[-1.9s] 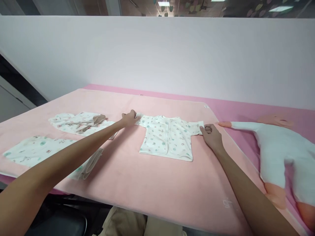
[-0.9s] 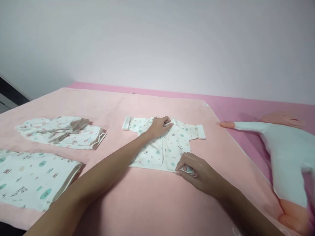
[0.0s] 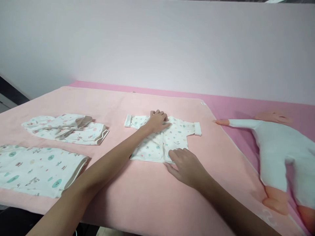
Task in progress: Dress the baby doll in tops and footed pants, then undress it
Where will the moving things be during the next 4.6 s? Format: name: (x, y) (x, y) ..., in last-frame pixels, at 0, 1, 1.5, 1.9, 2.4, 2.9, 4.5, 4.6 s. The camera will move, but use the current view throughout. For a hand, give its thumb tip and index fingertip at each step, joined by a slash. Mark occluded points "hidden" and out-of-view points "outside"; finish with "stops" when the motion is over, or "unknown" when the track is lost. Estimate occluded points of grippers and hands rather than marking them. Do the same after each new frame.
left hand: (171, 123)/(166, 123) (180, 120)/(182, 120) (185, 125)/(185, 116) (165, 128)/(157, 128) (165, 127)/(161, 126) (140, 111)/(136, 116) (235, 127)/(226, 118) (235, 121)/(223, 112)
right hand: (168, 161)/(173, 164) (202, 146)/(207, 146) (187, 157)/(179, 144) (161, 152)/(168, 158) (159, 153)/(167, 159) (120, 139)/(122, 141) unknown

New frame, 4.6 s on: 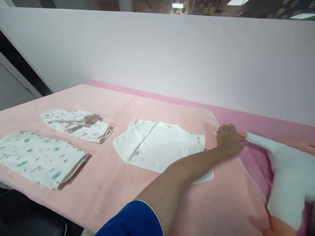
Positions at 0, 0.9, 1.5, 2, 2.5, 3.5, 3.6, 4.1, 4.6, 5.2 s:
white patterned baby top: (164, 146) (164, 146) (164, 146) (150, 146) (150, 145) stops
baby doll: (298, 170) (230, 153) (166, 144) (166, 147) (171, 148) (167, 147) stops
left hand: (245, 139)/(233, 128) (175, 129)/(175, 122) (136, 123)/(137, 119) (151, 132)/(147, 126) unknown

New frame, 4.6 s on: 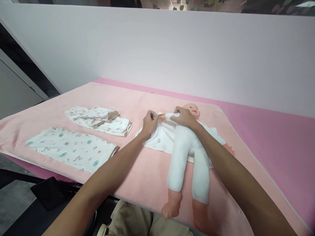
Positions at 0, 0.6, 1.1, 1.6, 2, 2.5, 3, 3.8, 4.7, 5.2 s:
white patterned baby top: (166, 137) (166, 137) (162, 137) (160, 134) (153, 129) (154, 130) (154, 131) (193, 143) (194, 144) (196, 144)
baby doll: (190, 138) (189, 138) (183, 137) (183, 134) (177, 128) (175, 131) (175, 132) (172, 133) stops
left hand: (156, 115)/(155, 116) (158, 115)/(158, 116) (161, 114)/(160, 115) (145, 120)/(145, 118) (147, 124)/(148, 117) (148, 121)/(149, 114) (140, 118)/(142, 113) (204, 123)/(202, 118) (203, 129)/(200, 124) (203, 131)/(199, 119)
right hand: (172, 118)/(175, 115) (168, 122)/(167, 117) (163, 122)/(161, 118) (197, 136)/(191, 126) (196, 124)/(193, 116) (189, 131)/(184, 120) (193, 130)/(193, 124) (208, 128)/(207, 130) (212, 127)/(214, 132) (212, 129)/(215, 134)

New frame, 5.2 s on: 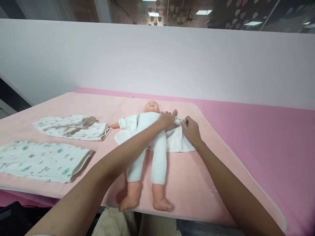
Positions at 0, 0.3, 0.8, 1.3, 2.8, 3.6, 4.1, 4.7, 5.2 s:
white patterned baby top: (172, 138) (170, 140) (171, 135) (169, 135) (159, 128) (159, 129) (176, 131) (178, 130) (177, 125)
baby doll: (150, 130) (150, 130) (150, 129) (150, 129) (158, 123) stops
left hand: (178, 125)/(174, 115) (168, 121)/(171, 117) (125, 127)/(126, 120) (123, 128)/(127, 121) (129, 121)/(128, 116) unknown
right hand: (183, 121)/(186, 125) (172, 119)/(172, 122) (178, 133)/(179, 132) (174, 130)/(179, 128) (183, 127)/(184, 122) (197, 129)/(201, 130) (188, 132)/(194, 136) (195, 135)/(199, 132) (177, 139)/(170, 129)

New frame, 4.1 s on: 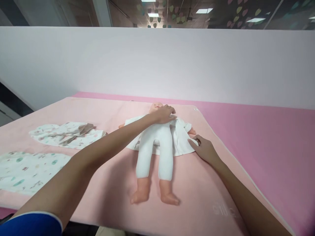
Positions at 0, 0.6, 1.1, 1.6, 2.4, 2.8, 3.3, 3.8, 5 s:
white patterned baby top: (176, 138) (178, 136) (177, 131) (178, 134) (157, 134) (158, 133) (158, 134) (157, 133) (156, 136)
left hand: (175, 117)/(174, 115) (178, 115)/(181, 114) (175, 117)/(178, 118) (170, 116)/(172, 119) (143, 116)/(143, 111) (146, 115)/(147, 114) (147, 116)/(147, 115) (139, 118)/(138, 120) (127, 132)/(127, 130)
right hand: (189, 139)/(195, 144) (197, 142)/(200, 139) (177, 148)/(170, 136) (181, 148)/(177, 149) (181, 143)/(180, 143) (181, 143)/(180, 144) (182, 143)/(179, 143) (182, 142)/(181, 142) (178, 142)/(179, 141)

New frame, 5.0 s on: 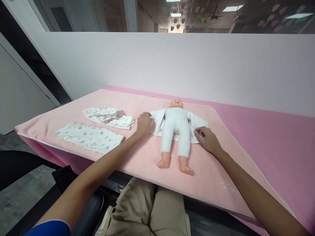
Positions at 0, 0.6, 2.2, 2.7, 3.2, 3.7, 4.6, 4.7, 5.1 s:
white patterned baby top: (176, 126) (176, 126) (175, 132) stops
green-patterned footed pants: (90, 137) (90, 137) (145, 216) (134, 214) (148, 230) outside outside outside outside
left hand: (153, 120)/(152, 119) (144, 121)/(143, 119) (106, 179)/(100, 174) (111, 200)/(125, 184) outside/(138, 202) outside outside/(150, 233) outside outside
right hand: (196, 133)/(196, 133) (203, 134)/(209, 137) (135, 202)/(128, 197) outside/(120, 220) unknown

